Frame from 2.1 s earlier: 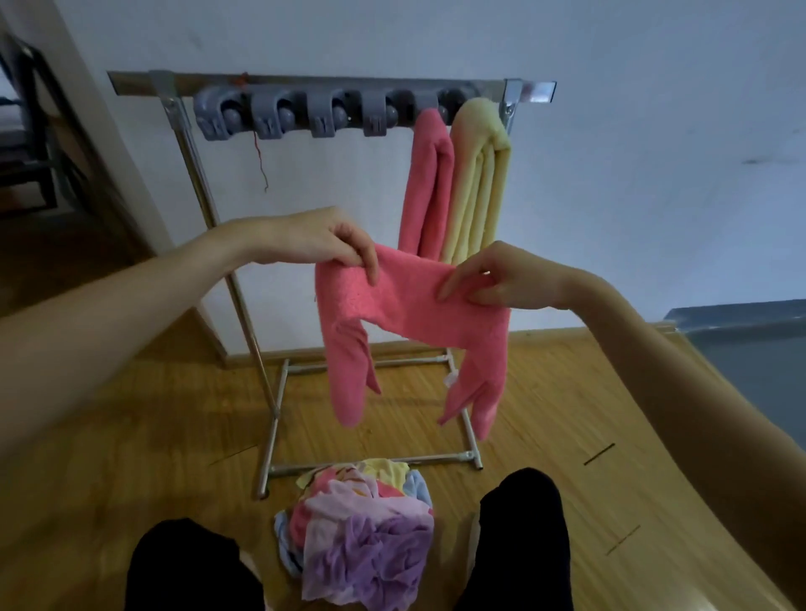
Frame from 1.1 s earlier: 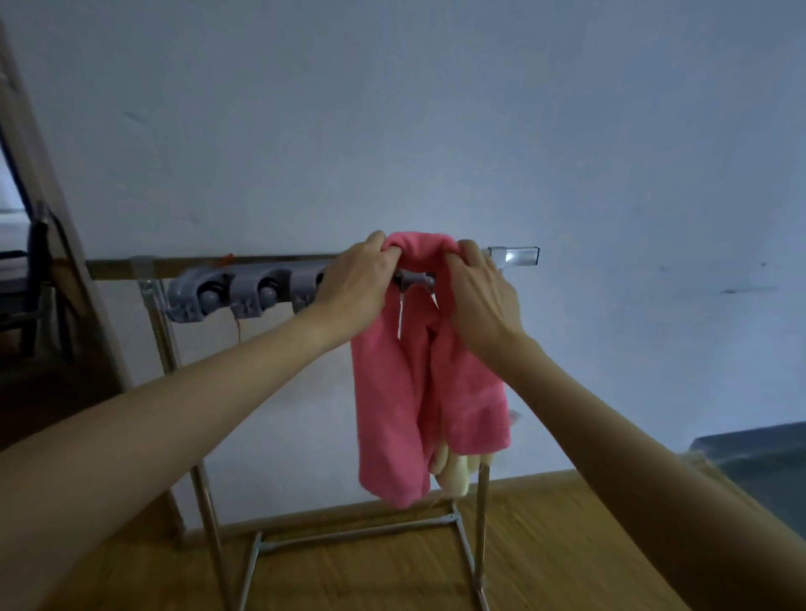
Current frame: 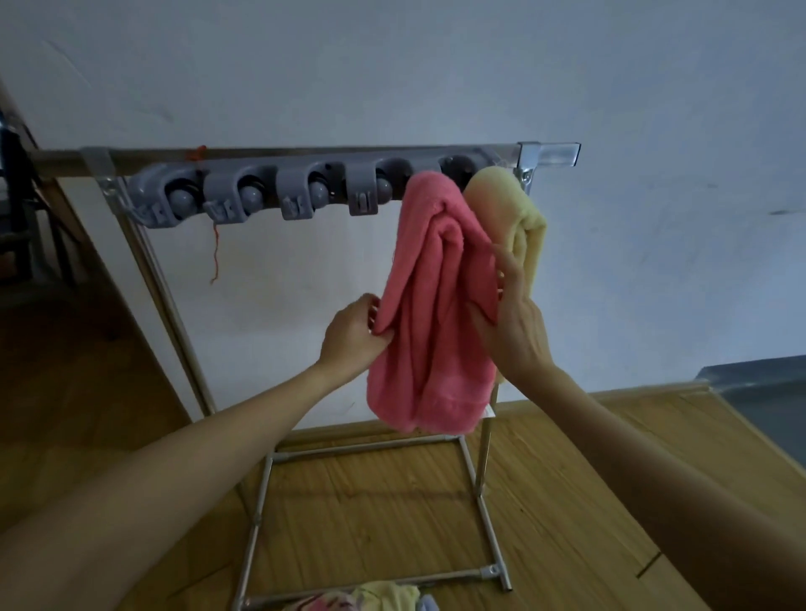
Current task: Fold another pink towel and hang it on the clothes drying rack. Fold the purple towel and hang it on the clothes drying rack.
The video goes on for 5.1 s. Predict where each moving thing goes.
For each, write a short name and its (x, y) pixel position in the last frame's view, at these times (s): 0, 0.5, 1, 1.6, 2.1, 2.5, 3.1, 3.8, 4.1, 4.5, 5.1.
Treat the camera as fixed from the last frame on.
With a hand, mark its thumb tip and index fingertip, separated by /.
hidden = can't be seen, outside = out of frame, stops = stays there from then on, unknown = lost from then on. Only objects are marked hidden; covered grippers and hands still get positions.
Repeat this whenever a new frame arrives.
coral pink towel: (432, 302) (437, 308) (472, 300) (381, 315) (360, 325) (371, 434) (382, 433) stops
left hand: (392, 328)/(384, 318) (391, 350)/(389, 341) (468, 300)/(424, 299) (355, 318)/(354, 311) (365, 330)/(371, 317) (396, 432)/(394, 404) outside outside outside outside (283, 590)/(292, 609)
right hand: (469, 296)/(489, 245) (489, 311)/(485, 298) (531, 303)/(521, 301) (443, 327)/(443, 324) (452, 334)/(446, 325) (463, 431)/(455, 415) outside outside outside outside (364, 598)/outside

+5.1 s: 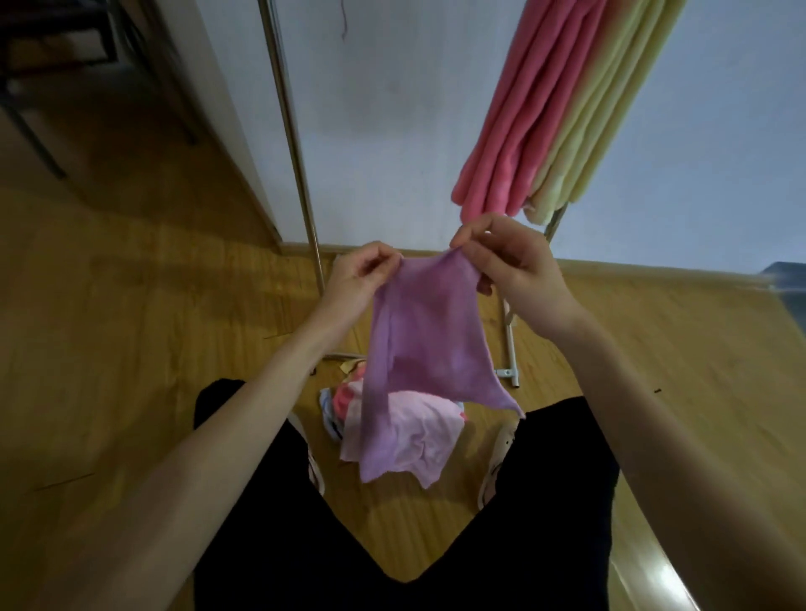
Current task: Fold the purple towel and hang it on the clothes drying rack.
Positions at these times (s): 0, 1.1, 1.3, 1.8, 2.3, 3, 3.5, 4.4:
purple towel: (426, 340) (375, 342) (369, 344) (333, 382) (333, 366) (361, 405) (383, 348) (447, 384)
left hand: (396, 260)/(405, 266) (329, 250)/(342, 260) (317, 225)/(331, 232) (293, 226)/(311, 234) (304, 237)/(314, 239) (320, 328)/(316, 321) (351, 191)/(349, 185) (409, 306)/(457, 305)
right hand: (465, 246)/(455, 248) (504, 225)/(492, 211) (466, 303)/(466, 284) (416, 344)/(411, 323) (348, 362)/(369, 348) (423, 329)/(418, 341) (507, 258)/(514, 250) (505, 210)/(494, 201)

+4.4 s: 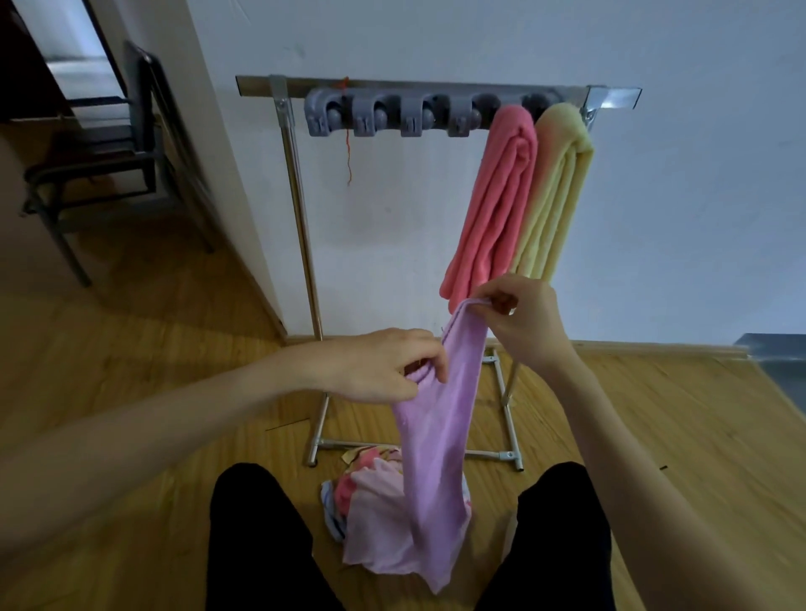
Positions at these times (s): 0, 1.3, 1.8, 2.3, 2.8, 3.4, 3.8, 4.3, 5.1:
purple towel: (438, 435) (419, 429) (434, 392) (421, 382) (427, 385) (393, 411) (409, 395) (417, 313) (415, 183)
left hand: (409, 385)/(447, 382) (445, 324)/(432, 324) (467, 283)/(454, 275) (417, 395)/(408, 375) (408, 379)/(405, 378) (425, 368)/(419, 374) (414, 370)/(402, 375) (384, 299)/(396, 301) (407, 111)/(433, 79)
right hand: (479, 306)/(470, 300) (454, 318)/(441, 312) (478, 288)/(467, 267) (456, 271)/(446, 261) (543, 358)/(548, 343) (445, 375)/(428, 365) (436, 373)/(439, 378) (480, 300)/(465, 284) (481, 138)/(467, 117)

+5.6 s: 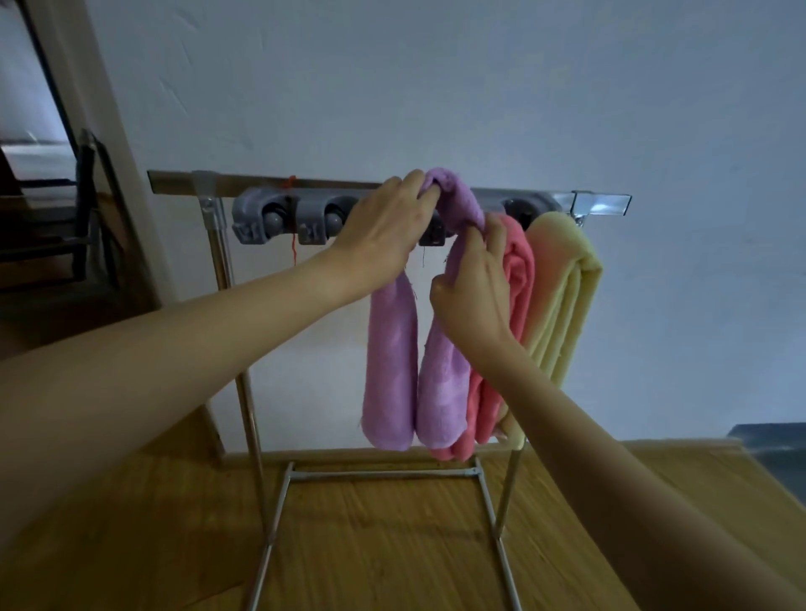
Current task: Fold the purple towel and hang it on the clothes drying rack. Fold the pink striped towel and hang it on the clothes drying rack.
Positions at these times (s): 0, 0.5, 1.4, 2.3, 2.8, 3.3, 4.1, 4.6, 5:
purple towel: (416, 321) (423, 358) (389, 358) (418, 346) stops
left hand: (400, 223)/(428, 183) (405, 283)/(439, 249) (349, 384)/(342, 385) (366, 469)/(360, 459) outside outside outside outside (289, 606)/(295, 585)
right hand: (453, 281)/(453, 234) (440, 323)/(444, 281) (402, 362)/(411, 362) (408, 459)/(406, 449) outside outside outside outside outside

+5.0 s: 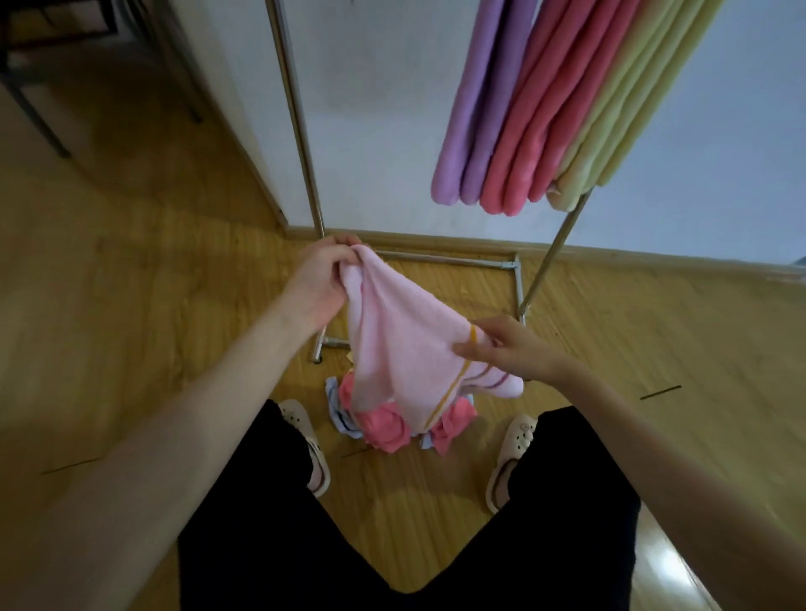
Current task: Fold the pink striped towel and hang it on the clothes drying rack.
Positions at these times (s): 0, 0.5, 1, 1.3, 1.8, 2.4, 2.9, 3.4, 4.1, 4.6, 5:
light pink striped towel: (409, 346) (415, 320) (390, 335) (366, 324) (350, 330) (349, 326) (336, 327) (316, 325) (392, 344) (412, 343) (440, 416)
left hand: (357, 270)/(362, 252) (393, 216)/(405, 203) (419, 328)/(392, 275) (363, 266)/(375, 255) (344, 224)/(348, 215) (333, 184)/(332, 176) (326, 168)/(327, 168) (333, 147)/(328, 152) (316, 210)/(315, 200) (312, 112)/(291, 140) (366, 241)/(407, 240)
right hand: (449, 349)/(472, 356) (459, 222)/(453, 233) (439, 186)/(448, 195) (470, 207)/(469, 200) (452, 269)/(447, 238) (457, 245)/(475, 265) (424, 291)/(411, 271) (337, 297)/(377, 293) (474, 240)/(478, 235) (539, 157)/(567, 136) (519, 212)/(515, 212)

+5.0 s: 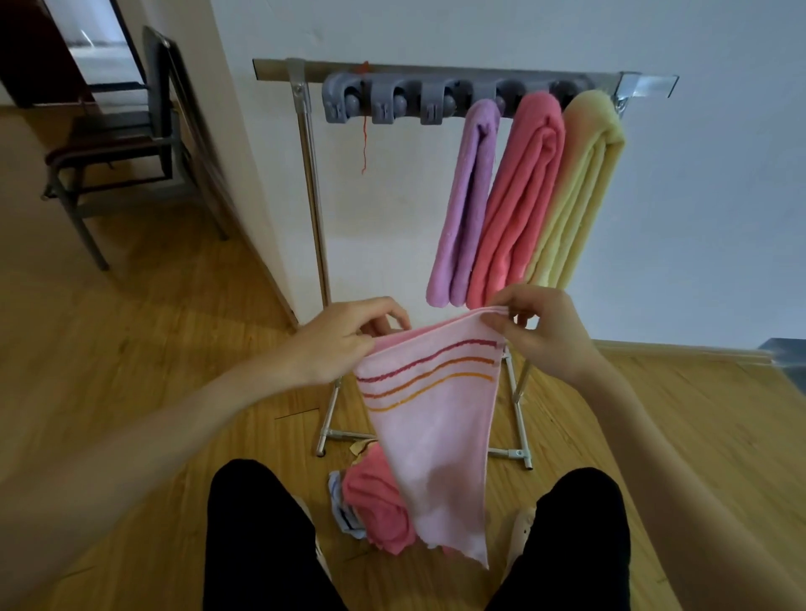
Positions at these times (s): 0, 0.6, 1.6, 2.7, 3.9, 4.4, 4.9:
light pink striped towel: (437, 422) (433, 429) (434, 427) (459, 396) (410, 384) (419, 395) (453, 325)
left hand: (383, 337)/(412, 336) (390, 390)/(451, 391) (457, 337)/(453, 327) (442, 347)/(415, 274) (433, 352)/(410, 358) (451, 356)/(435, 358) (416, 313)/(440, 294)
right hand: (487, 315)/(483, 315) (459, 318)/(457, 319) (459, 323)/(460, 319) (487, 294)/(475, 280) (499, 435)/(501, 410) (464, 367)/(438, 364) (504, 309)/(506, 301)

